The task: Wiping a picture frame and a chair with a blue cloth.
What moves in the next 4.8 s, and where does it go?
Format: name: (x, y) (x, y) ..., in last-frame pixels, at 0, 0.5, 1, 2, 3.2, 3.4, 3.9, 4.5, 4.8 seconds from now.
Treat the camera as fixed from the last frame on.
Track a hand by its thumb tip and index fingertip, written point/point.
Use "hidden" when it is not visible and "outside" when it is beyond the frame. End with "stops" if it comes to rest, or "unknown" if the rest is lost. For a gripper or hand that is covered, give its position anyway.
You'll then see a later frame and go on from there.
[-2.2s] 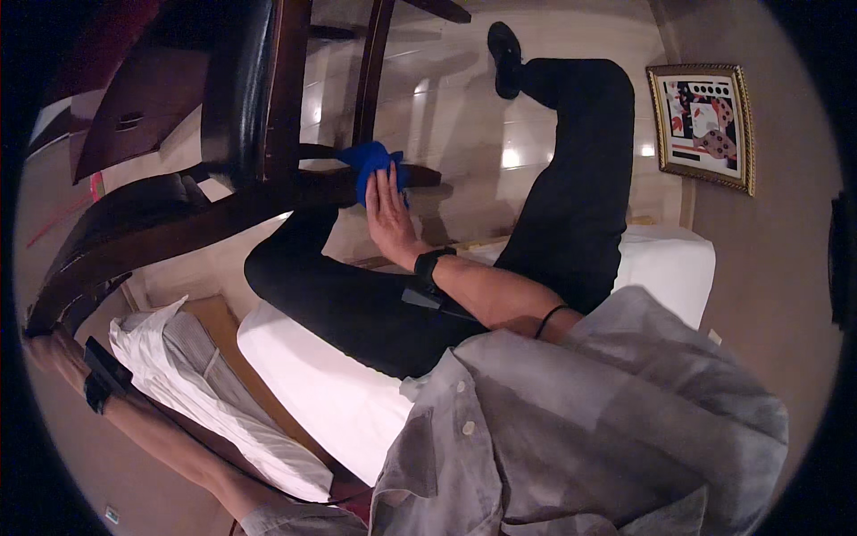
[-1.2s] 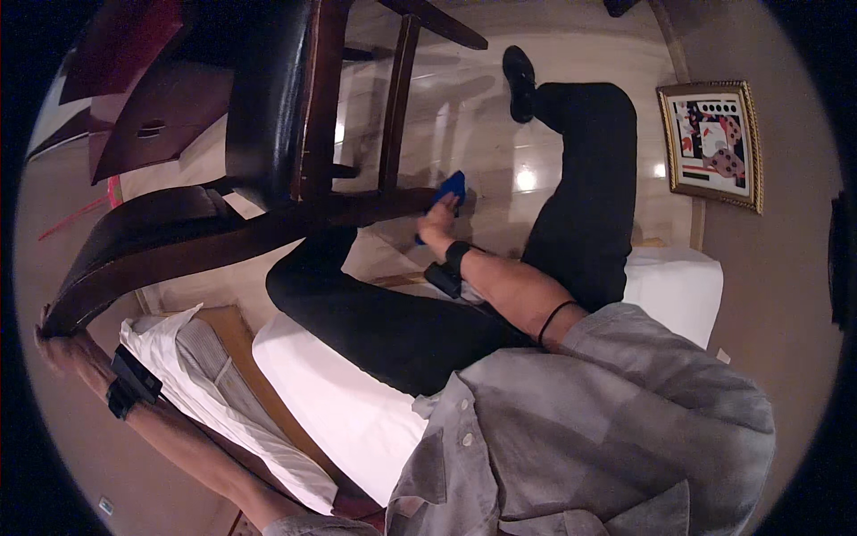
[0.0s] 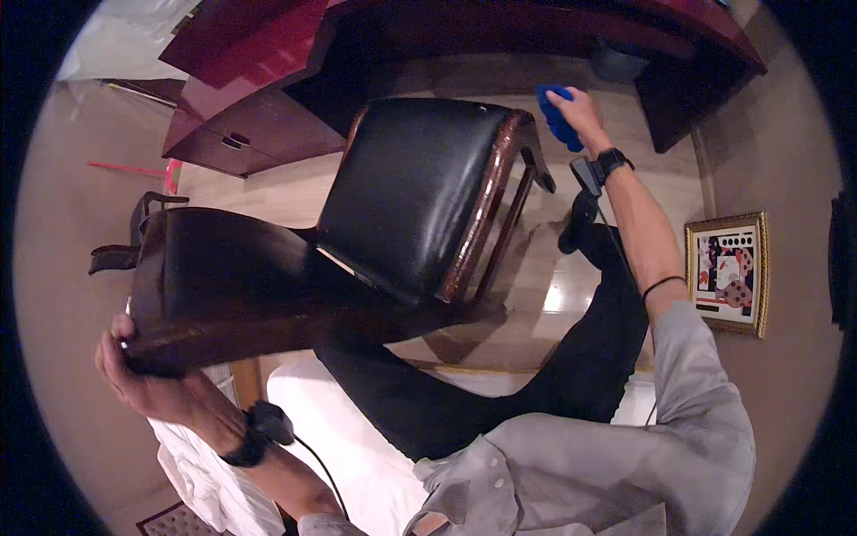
dark wooden chair with black leather padding: (375, 214) (400, 231) (405, 227) (382, 219) (383, 211) (384, 208) (388, 203) (383, 204) (379, 201)
blue cloth: (556, 115) (565, 193) (567, 262) hidden (467, 268) (464, 159) (461, 225) (468, 118) (463, 202)
left hand: (112, 347)/(111, 329) (242, 486)/(232, 473) (185, 383)/(172, 360) (386, 276)/(356, 255) (421, 255)/(407, 233) stops
right hand: (548, 94)/(551, 102) (527, 160)/(525, 180) (552, 237)/(555, 248) (480, 214)/(465, 228) (444, 300)/(457, 272) (445, 182)/(445, 167) (448, 267)/(451, 246) (458, 116)/(460, 130) (458, 201)/(459, 214)

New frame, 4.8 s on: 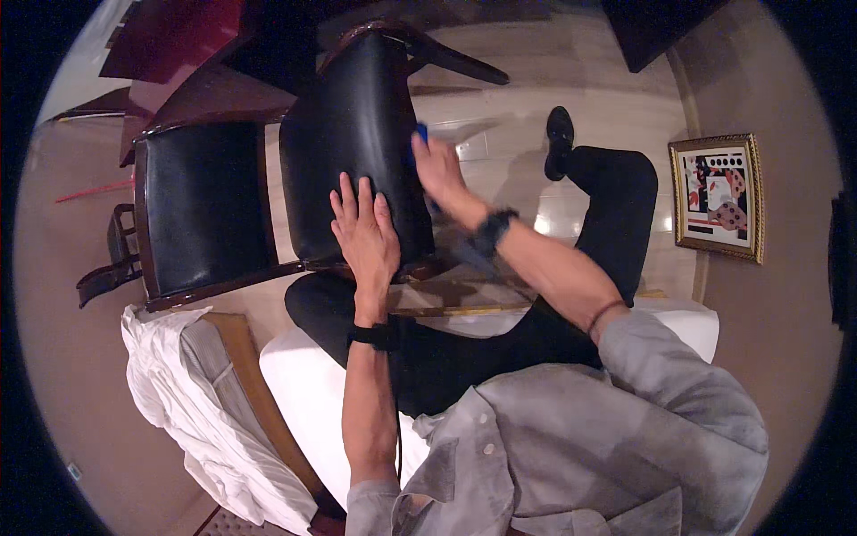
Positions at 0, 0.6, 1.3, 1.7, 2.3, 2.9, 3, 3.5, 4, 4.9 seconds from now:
dark wooden chair with black leather padding: (325, 150) (329, 162) (330, 158) (334, 157) (337, 152) (332, 150) (331, 150) (338, 150) (335, 146) (323, 171)
blue cloth: (420, 135) (429, 139) (443, 233) (444, 231) (494, 222) (476, 227) (482, 224) (503, 222) (458, 238) (468, 244)
left hand: (380, 199)/(364, 179) (392, 192)/(376, 173) (393, 185)/(373, 166) (390, 184)/(370, 165) (373, 188)/(357, 169) (354, 194)/(339, 176) (362, 193)/(345, 175) (380, 199)/(364, 180) stops
right hand: (414, 136)/(419, 150) (420, 138)/(427, 150) (438, 278)/(437, 248) (443, 274)/(437, 242) (495, 247)/(489, 225) (469, 256)/(472, 227) (478, 256)/(481, 229) (517, 241)/(511, 225) (453, 230)/(454, 246) (460, 233)/(461, 241)

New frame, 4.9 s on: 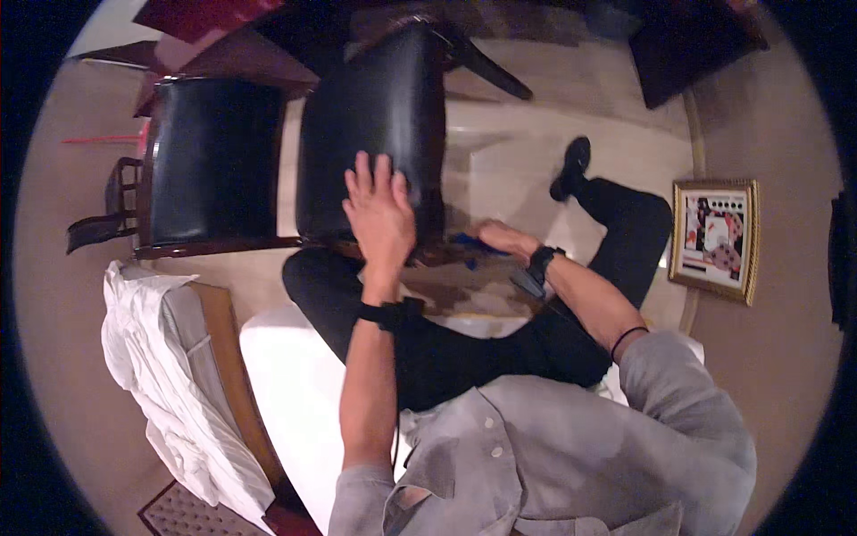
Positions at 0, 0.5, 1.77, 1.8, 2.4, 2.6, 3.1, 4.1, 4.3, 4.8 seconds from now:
dark wooden chair with black leather padding: (348, 142) (351, 145) (367, 138) (367, 138) (413, 113) (353, 138) (411, 109) (374, 146) (398, 156) (375, 150)
blue cloth: (471, 245) (512, 238) (485, 247) (492, 243) (504, 236) (450, 246) (566, 230) (505, 185) (535, 194) (479, 201)
left hand: (400, 180)/(384, 160) (434, 182)/(417, 162) (435, 178)/(419, 158) (430, 180)/(413, 160) (462, 171)/(447, 150) (403, 185)/(386, 166) (450, 175)/(435, 155) (437, 236)/(402, 233) (467, 247)/(434, 240) (393, 240)/(371, 230)
right hand: (466, 233)/(465, 242) (514, 236)/(519, 237) (493, 262)/(499, 250) (495, 264)/(501, 254) (519, 238)/(501, 245) (493, 231)/(464, 237) (571, 225)/(569, 230) (500, 125)/(480, 134) (534, 150)/(510, 156) (486, 158)/(466, 166)

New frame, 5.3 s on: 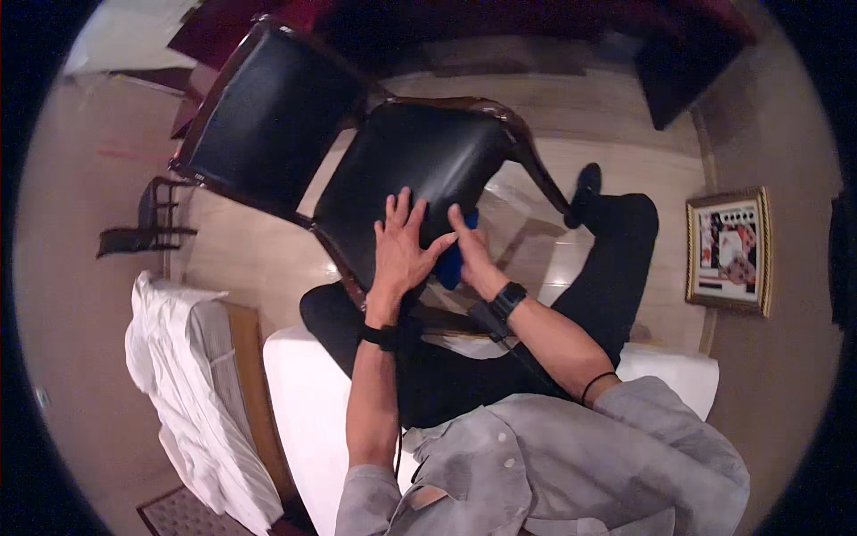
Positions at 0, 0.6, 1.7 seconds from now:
dark wooden chair with black leather padding: (383, 177) (392, 172) (403, 184)
blue cloth: (453, 257) (552, 93) (518, 128)
left hand: (450, 238)/(420, 202) (460, 232)/(426, 191) (480, 250)/(461, 214)
right hand: (452, 210)/(444, 213) (546, 129)/(554, 123) (538, 156)/(539, 135)

